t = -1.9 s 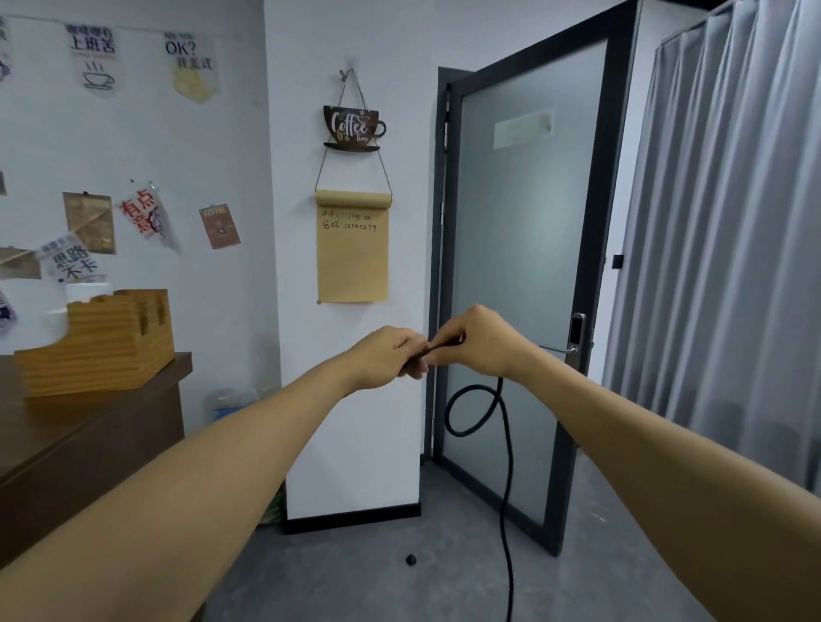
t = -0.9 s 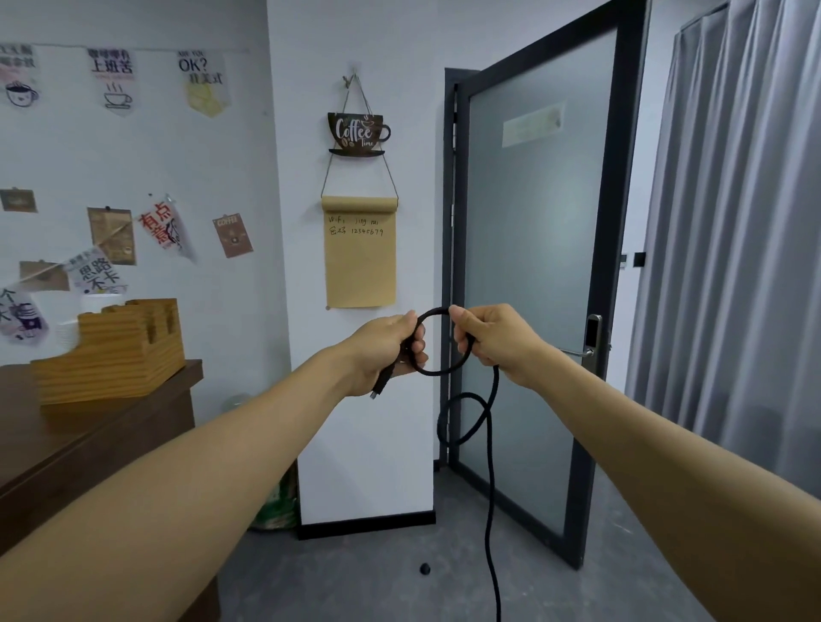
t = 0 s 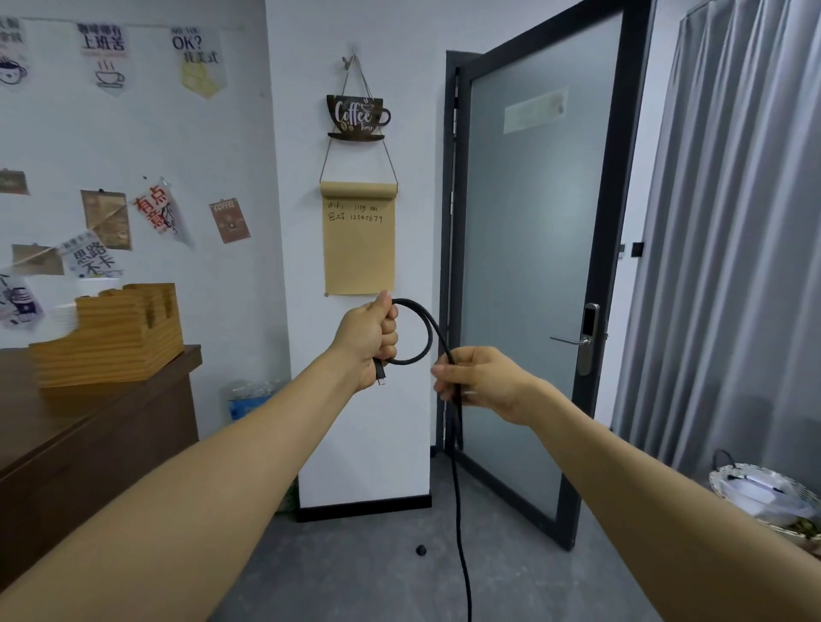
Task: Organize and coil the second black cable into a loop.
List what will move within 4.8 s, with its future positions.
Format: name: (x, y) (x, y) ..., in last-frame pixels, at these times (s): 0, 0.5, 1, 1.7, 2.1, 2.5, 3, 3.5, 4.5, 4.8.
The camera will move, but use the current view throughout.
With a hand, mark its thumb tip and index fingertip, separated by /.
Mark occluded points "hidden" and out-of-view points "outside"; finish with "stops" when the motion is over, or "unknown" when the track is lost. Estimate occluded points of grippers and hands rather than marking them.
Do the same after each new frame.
black cable: (430, 333) (389, 342) (387, 345) (367, 341) (393, 389) (435, 382) (411, 362) (359, 325) (462, 360) (447, 374)
left hand: (387, 290)/(391, 315) (344, 305)/(354, 324) (346, 308)/(357, 329) (327, 299)/(337, 324) (405, 328)/(416, 361) (411, 330)/(420, 365) (392, 322)/(363, 340) (323, 282)/(332, 304) (429, 305)/(431, 340) (425, 291)/(407, 322)
right hand: (429, 370)/(432, 377) (449, 369)/(454, 394) (475, 337)/(467, 348) (466, 379)/(457, 390) (405, 349)/(411, 356) (425, 332)/(430, 346) (468, 361)/(488, 378) (488, 359)/(478, 369) (428, 317)/(458, 315) (443, 302)/(434, 328)

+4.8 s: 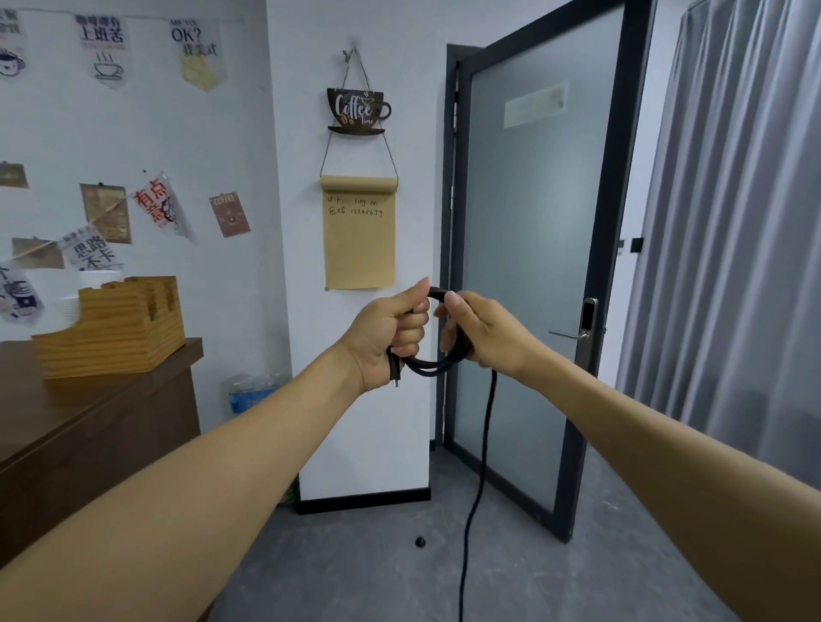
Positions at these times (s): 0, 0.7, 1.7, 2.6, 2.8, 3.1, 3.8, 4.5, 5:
black cable: (449, 360) (440, 347) (370, 310) (396, 324) (423, 362) (450, 375) (408, 353) (361, 324) (391, 352)
left hand: (427, 279)/(409, 309) (396, 266)/(401, 296) (311, 283)/(314, 299) (376, 277)/(377, 307) (413, 298)/(408, 332) (419, 312)/(407, 338) (373, 304)/(353, 328) (320, 278)/(315, 306) (376, 301)/(376, 325)
right hand: (445, 290)/(436, 317) (452, 267)/(440, 320) (457, 345)/(457, 350) (396, 348)/(399, 347) (398, 348)/(405, 330) (401, 342)/(431, 314) (455, 337)/(469, 337) (467, 340)/(458, 347) (394, 359)/(392, 356)

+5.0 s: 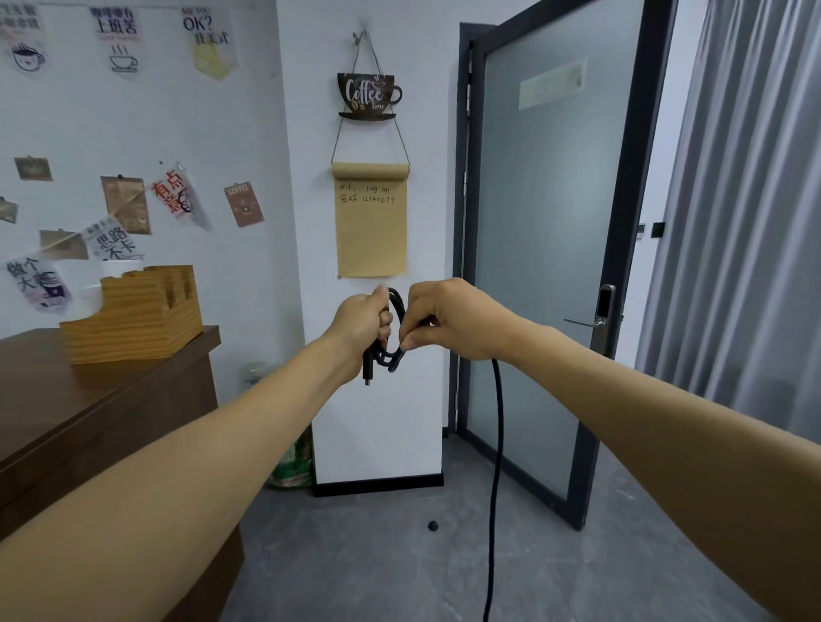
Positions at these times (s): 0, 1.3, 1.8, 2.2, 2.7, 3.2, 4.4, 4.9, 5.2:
black cable: (398, 336) (394, 337) (346, 311) (377, 323) (438, 356) (454, 379) (350, 312) (393, 352) (441, 363)
left hand: (383, 286)/(383, 309) (359, 282)/(338, 313) (309, 261)/(299, 297) (363, 269)/(349, 298) (409, 291)/(415, 323) (437, 309)/(420, 339) (314, 262)/(304, 290) (388, 278)/(384, 318) (411, 294)/(404, 334)
right hand: (400, 342)/(398, 340) (478, 323)/(487, 339) (474, 323)/(458, 325) (390, 346)/(390, 347) (391, 319)/(404, 310) (422, 330)/(442, 327) (461, 330)/(452, 338) (391, 331)/(387, 336) (393, 334)/(423, 310)

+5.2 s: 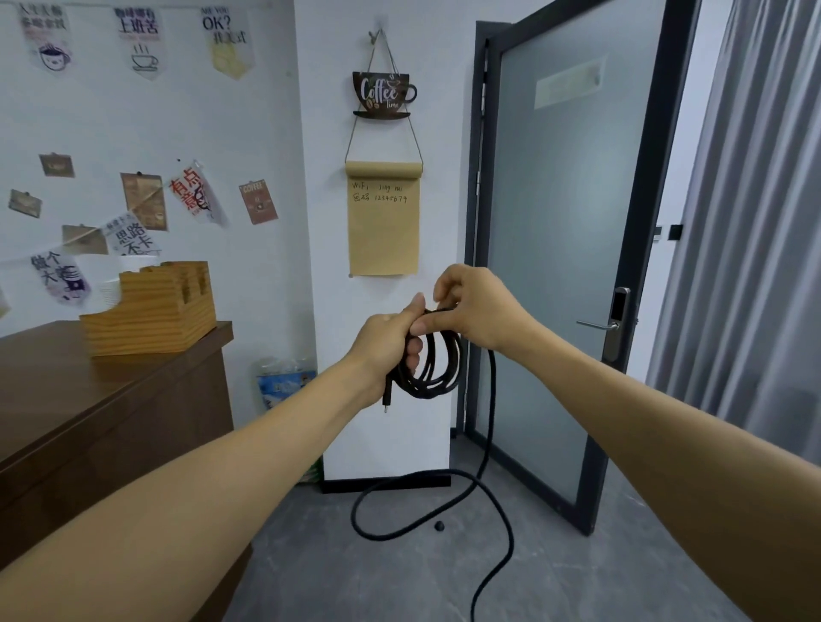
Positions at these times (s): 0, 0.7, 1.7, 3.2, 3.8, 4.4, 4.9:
black cable: (453, 363) (428, 359) (375, 327) (369, 336) (402, 360) (479, 380) (461, 387)
left hand: (424, 293)/(417, 333) (411, 313)/(370, 330) (371, 280)/(359, 308) (344, 297)/(327, 307) (407, 310)/(396, 331) (450, 305)/(434, 344) (439, 329)/(413, 350)
right hand: (405, 333)/(436, 310) (465, 338)/(480, 340) (429, 352)/(423, 355) (513, 338)/(518, 342) (406, 346)/(412, 352) (433, 334)/(455, 325) (439, 355)/(429, 329)

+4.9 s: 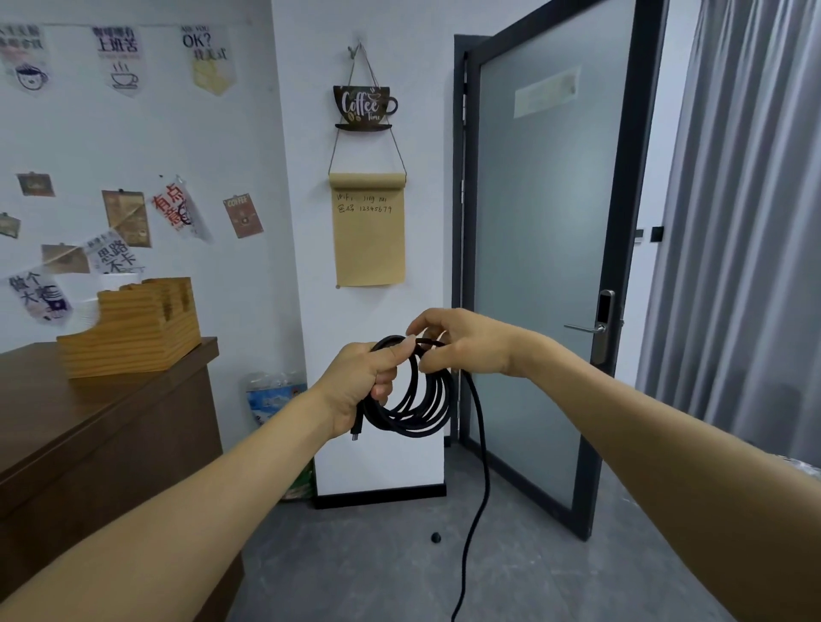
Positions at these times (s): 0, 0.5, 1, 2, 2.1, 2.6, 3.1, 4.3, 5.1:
black cable: (439, 398) (439, 415) (435, 415) (414, 407) (410, 407) (411, 407) (362, 361) (424, 391) (348, 360)
left hand: (415, 340)/(388, 362) (416, 340)/(387, 370) (410, 339)/(404, 373) (380, 331)/(371, 362) (377, 325)/(369, 361) (393, 328)/(364, 362) (327, 309)/(310, 342) (401, 306)/(387, 353) (318, 323)/(305, 346)
right hand: (416, 366)/(406, 340) (421, 361)/(429, 371) (423, 358)/(432, 369) (403, 350)/(410, 366) (398, 351)/(408, 365) (393, 355)/(405, 370) (459, 377)/(464, 387) (387, 333)/(404, 337) (474, 364)/(481, 377)

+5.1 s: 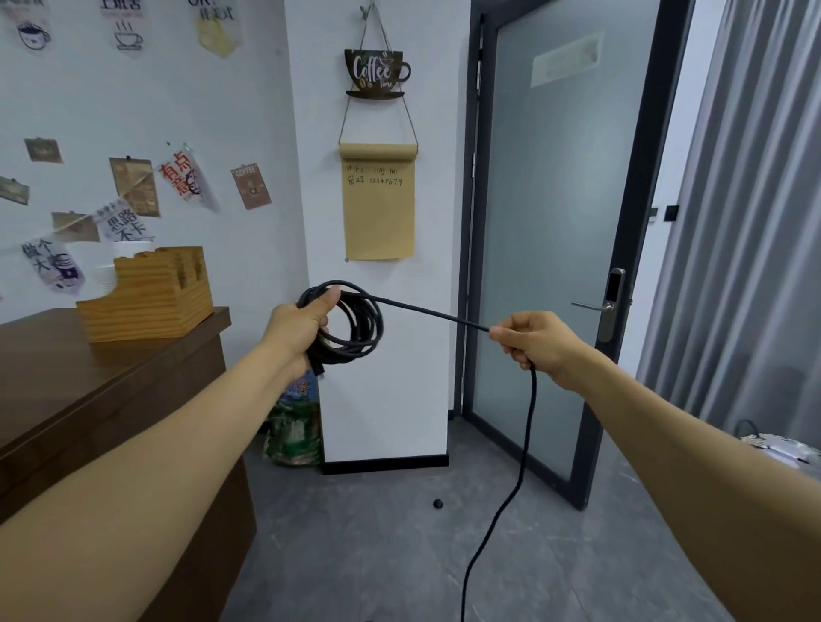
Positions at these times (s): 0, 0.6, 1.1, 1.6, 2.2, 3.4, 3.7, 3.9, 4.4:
black cable: (368, 324) (376, 328) (443, 353) (452, 363) (428, 366) (405, 353) (428, 363) (431, 372) (436, 369)
left hand: (340, 288)/(328, 309) (372, 285)/(353, 313) (405, 283)/(414, 322) (417, 296)/(417, 332) (413, 325)/(403, 334) (398, 294)/(378, 333) (431, 319)/(404, 341) (433, 358)/(401, 346) (423, 339)/(417, 342)
right hand: (490, 332)/(498, 344) (401, 324)/(397, 332) (398, 311)/(431, 311) (411, 322)/(446, 320) (421, 328)/(440, 330) (390, 317)/(394, 320) (403, 323)/(419, 321) (404, 334)/(427, 328) (424, 326)/(443, 334)

